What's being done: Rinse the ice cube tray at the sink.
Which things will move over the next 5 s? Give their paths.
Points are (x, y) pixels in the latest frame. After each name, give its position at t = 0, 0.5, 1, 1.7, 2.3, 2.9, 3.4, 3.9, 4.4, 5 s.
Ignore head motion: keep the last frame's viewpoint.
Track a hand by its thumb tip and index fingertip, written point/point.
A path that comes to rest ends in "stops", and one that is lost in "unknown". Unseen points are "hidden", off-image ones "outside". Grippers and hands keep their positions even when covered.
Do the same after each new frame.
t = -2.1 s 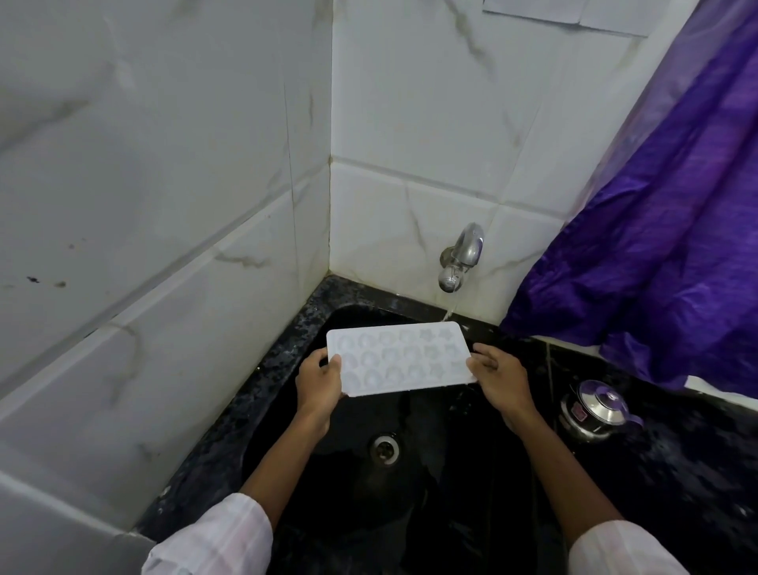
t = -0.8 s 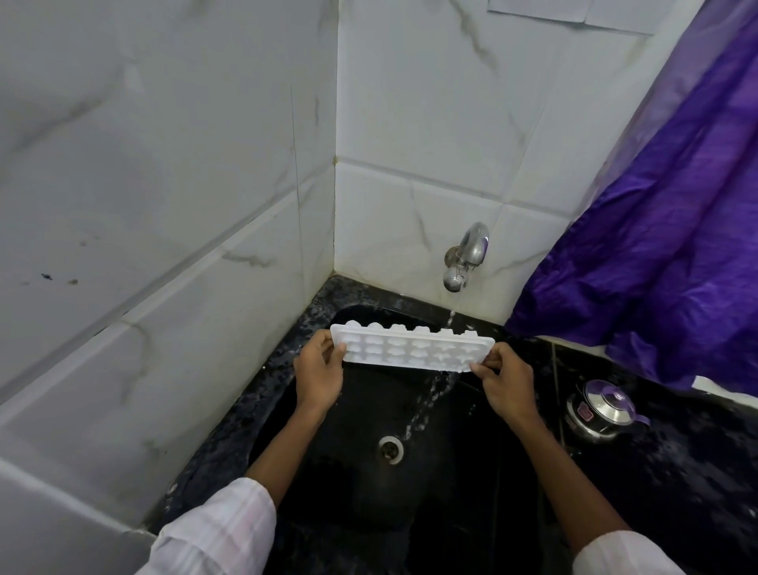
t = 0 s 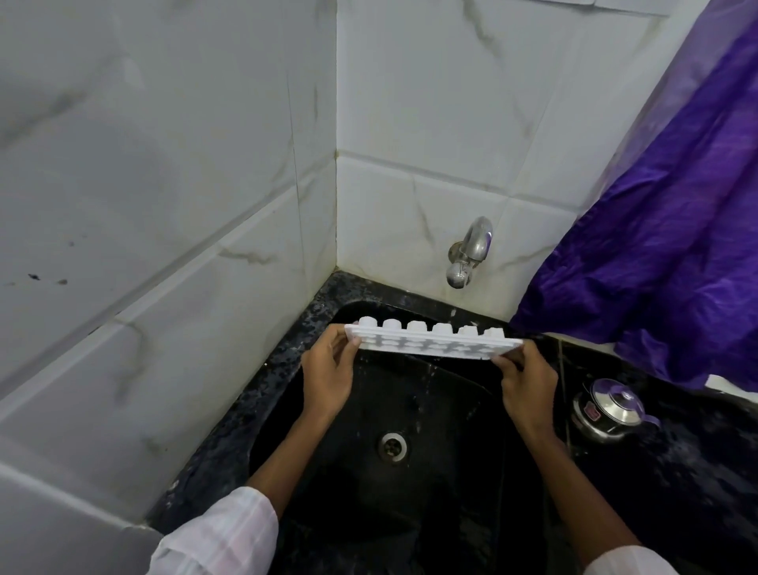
white plastic ice cube tray: (431, 340) (439, 344) (436, 347) (444, 330) (436, 329) (432, 331) (437, 316) (447, 307) stops
left hand: (355, 338)/(357, 331) (359, 340)/(363, 328) (374, 337)/(376, 324) (382, 324)/(390, 317) (374, 316)/(386, 310) (371, 316)/(382, 310) (378, 306)/(389, 303) (382, 297)/(393, 296) stops
right hand: (496, 355)/(500, 350) (499, 366)/(505, 357) (505, 359)/(514, 344) (467, 318)/(451, 314) (458, 314)/(444, 311) (458, 318)/(445, 320) (473, 306)/(458, 306) (467, 307)/(451, 305) stops

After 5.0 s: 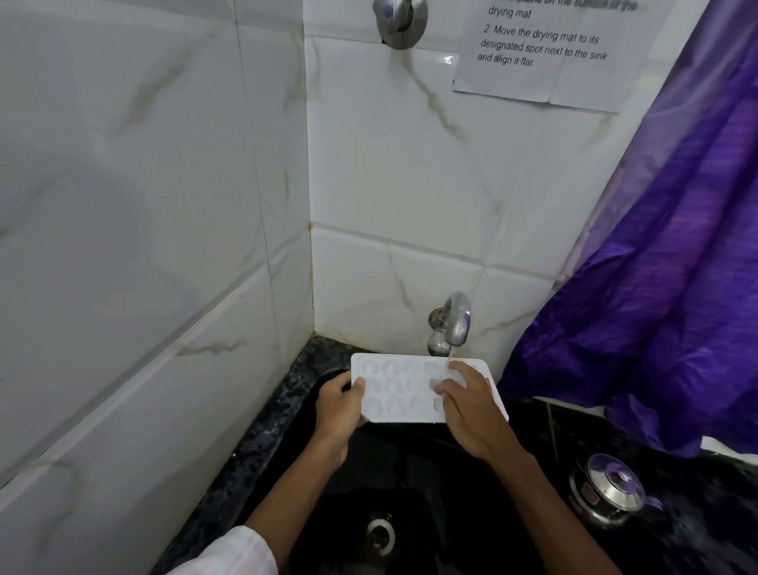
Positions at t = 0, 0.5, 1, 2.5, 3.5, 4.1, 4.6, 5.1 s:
white plastic ice cube tray: (426, 389) (423, 386) (424, 376) (417, 385) (385, 433) (396, 422) (412, 420) (406, 444)
left hand: (358, 379)/(368, 372) (355, 378)/(365, 373) (357, 370)/(370, 365) (347, 378)/(360, 373) (315, 425)/(324, 411) (318, 418)/(322, 404) (330, 414)/(332, 407) (331, 433)/(334, 427)
right hand: (446, 390)/(432, 386) (446, 390)/(434, 386) (452, 395)/(438, 396) (446, 406)/(437, 402) (451, 444)/(454, 429) (460, 442)/(467, 432) (481, 446)/(483, 441) (471, 474)/(471, 465)

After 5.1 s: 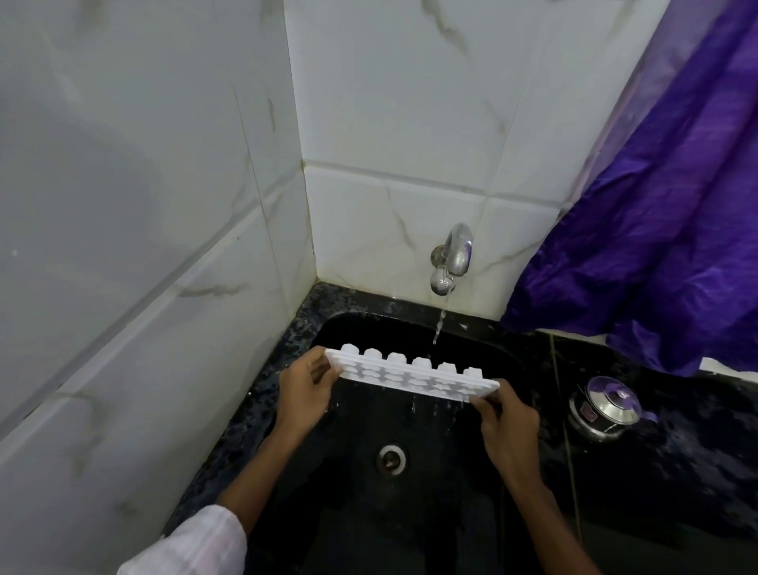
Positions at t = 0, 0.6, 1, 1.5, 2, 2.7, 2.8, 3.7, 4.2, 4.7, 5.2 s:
white plastic ice cube tray: (411, 373) (394, 395) (419, 385) (415, 366) (390, 359) (387, 352) (386, 353) (387, 348) (381, 330) (384, 338) (384, 339)
left hand: (338, 367)/(341, 362) (377, 365)/(388, 365) (362, 369)/(346, 336) (347, 374)/(353, 367) (322, 363)/(332, 356) (320, 358)/(330, 353) (320, 358)/(330, 353) (320, 356)/(329, 351) (317, 340)/(325, 334) (317, 347)/(326, 340) (315, 349)/(326, 342)
right hand: (474, 398)/(474, 390) (395, 420)/(400, 375) (440, 402)/(444, 384) (451, 385)/(456, 376) (446, 345)/(440, 334) (440, 341)/(433, 323) (439, 343)/(433, 323) (443, 329)/(434, 316) (453, 319)/(437, 320) (446, 335)/(431, 323) (448, 333)/(434, 319)

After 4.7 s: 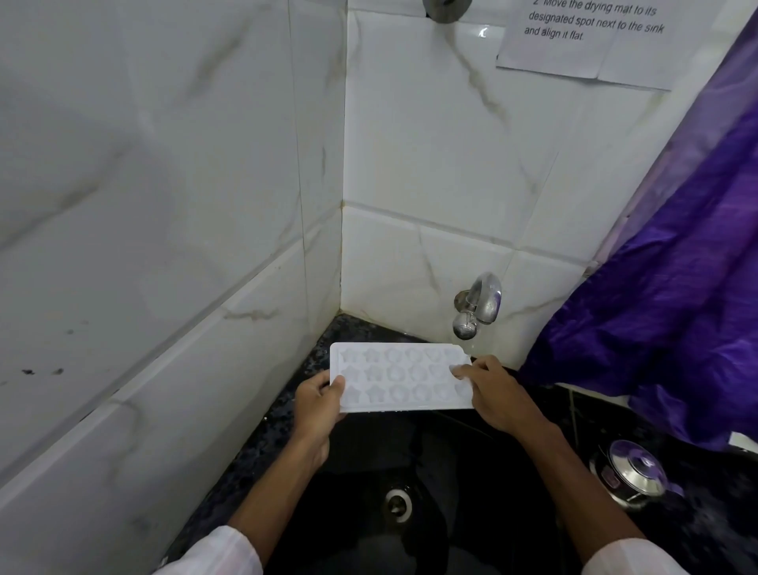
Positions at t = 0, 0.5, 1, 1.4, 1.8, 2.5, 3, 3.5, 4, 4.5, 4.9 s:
white plastic ice cube tray: (405, 377) (405, 377) (401, 368) (403, 351) (403, 356) (404, 363) (405, 375) (409, 403) (409, 406) (421, 380) (423, 383)
left hand: (339, 379)/(348, 373) (338, 381)/(349, 375) (335, 374)/(347, 370) (339, 359)/(348, 354) (338, 363)/(346, 356) (339, 366)/(345, 360) (338, 378)/(347, 373) (340, 403)/(348, 398) (340, 402)/(348, 394) (344, 378)/(349, 365) (347, 383)/(353, 373)
right hand: (467, 380)/(452, 366) (469, 378)/(456, 362) (476, 362)/(461, 349) (486, 366)/(468, 366) (468, 373)/(466, 357) (476, 379)/(463, 367) (486, 376)/(479, 363) (485, 403)/(481, 390) (481, 414)/(480, 405) (501, 400)/(504, 390) (507, 401)/(506, 391)

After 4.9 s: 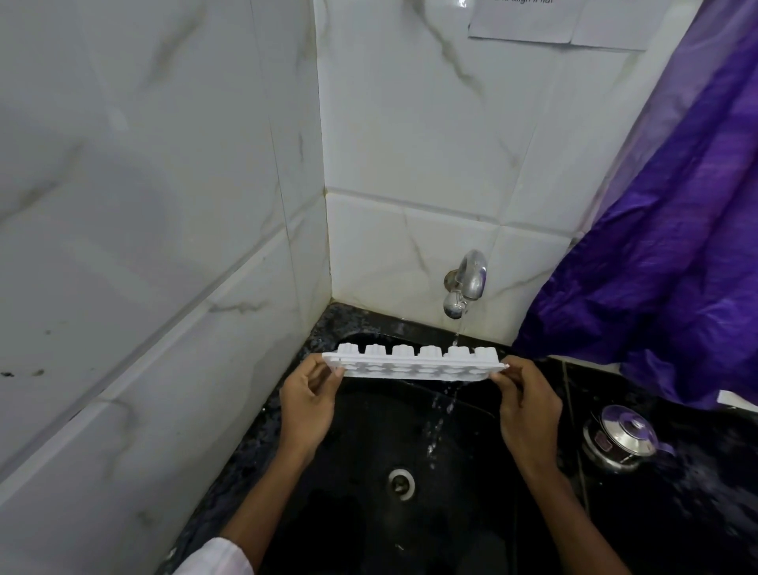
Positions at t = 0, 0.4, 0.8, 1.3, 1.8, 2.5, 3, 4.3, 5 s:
white plastic ice cube tray: (415, 363) (418, 371) (416, 390) (424, 366) (421, 367) (419, 367) (419, 358) (420, 341) (415, 331)
left hand: (340, 368)/(345, 358) (345, 370)/(349, 358) (348, 385)/(353, 374) (357, 359)/(370, 349) (356, 361)/(369, 350) (353, 363)/(368, 352) (355, 355)/(368, 345) (356, 340)/(367, 331) (350, 336)/(359, 329)
right hand: (498, 375)/(497, 365) (495, 387)/(494, 375) (488, 401)/(486, 395) (485, 362)/(483, 342) (469, 360)/(452, 340) (466, 360)/(449, 340) (465, 351)/(452, 330) (465, 340)/(460, 339) (473, 335)/(465, 329)

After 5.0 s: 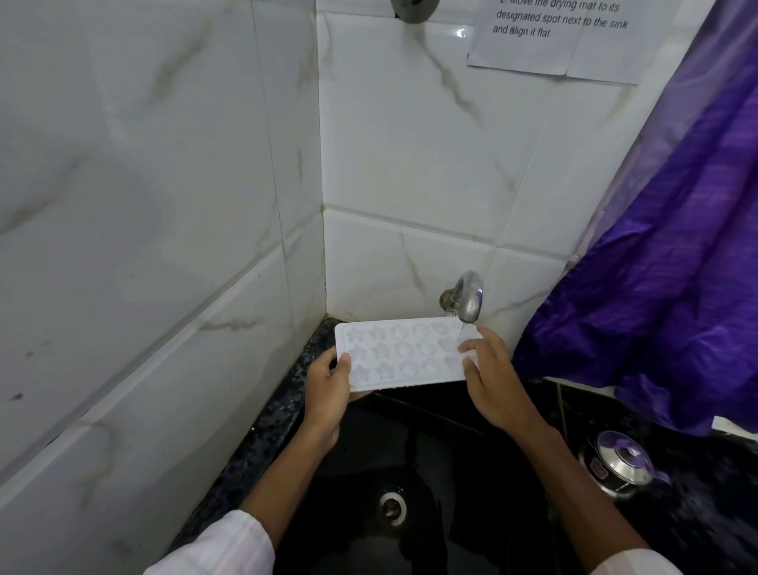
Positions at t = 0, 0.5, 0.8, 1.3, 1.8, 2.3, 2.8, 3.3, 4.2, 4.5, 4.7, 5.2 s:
white plastic ice cube tray: (410, 352) (410, 348) (410, 349) (411, 350) (415, 379) (411, 396) (410, 397) (420, 375) (430, 389) (432, 383) stops
left hand: (344, 356)/(354, 348) (344, 349)/(355, 341) (343, 348)/(355, 341) (342, 349)/(354, 341) (344, 376)/(358, 369) (339, 392)/(351, 385) (337, 395)/(337, 384) (345, 376)/(346, 370) (360, 377)/(361, 362) (366, 369)/(372, 360) (372, 367)/(379, 359) (371, 367)/(381, 360)
right hand: (469, 358)/(460, 351) (457, 360)/(445, 361) (457, 361)/(444, 361) (457, 362)/(446, 365) (484, 377)/(482, 363) (480, 395)/(484, 382) (477, 406)/(487, 393) (493, 390)/(507, 379) (498, 398)/(508, 380) (499, 387)/(509, 367) (479, 371)/(480, 353) (464, 368)/(444, 360)

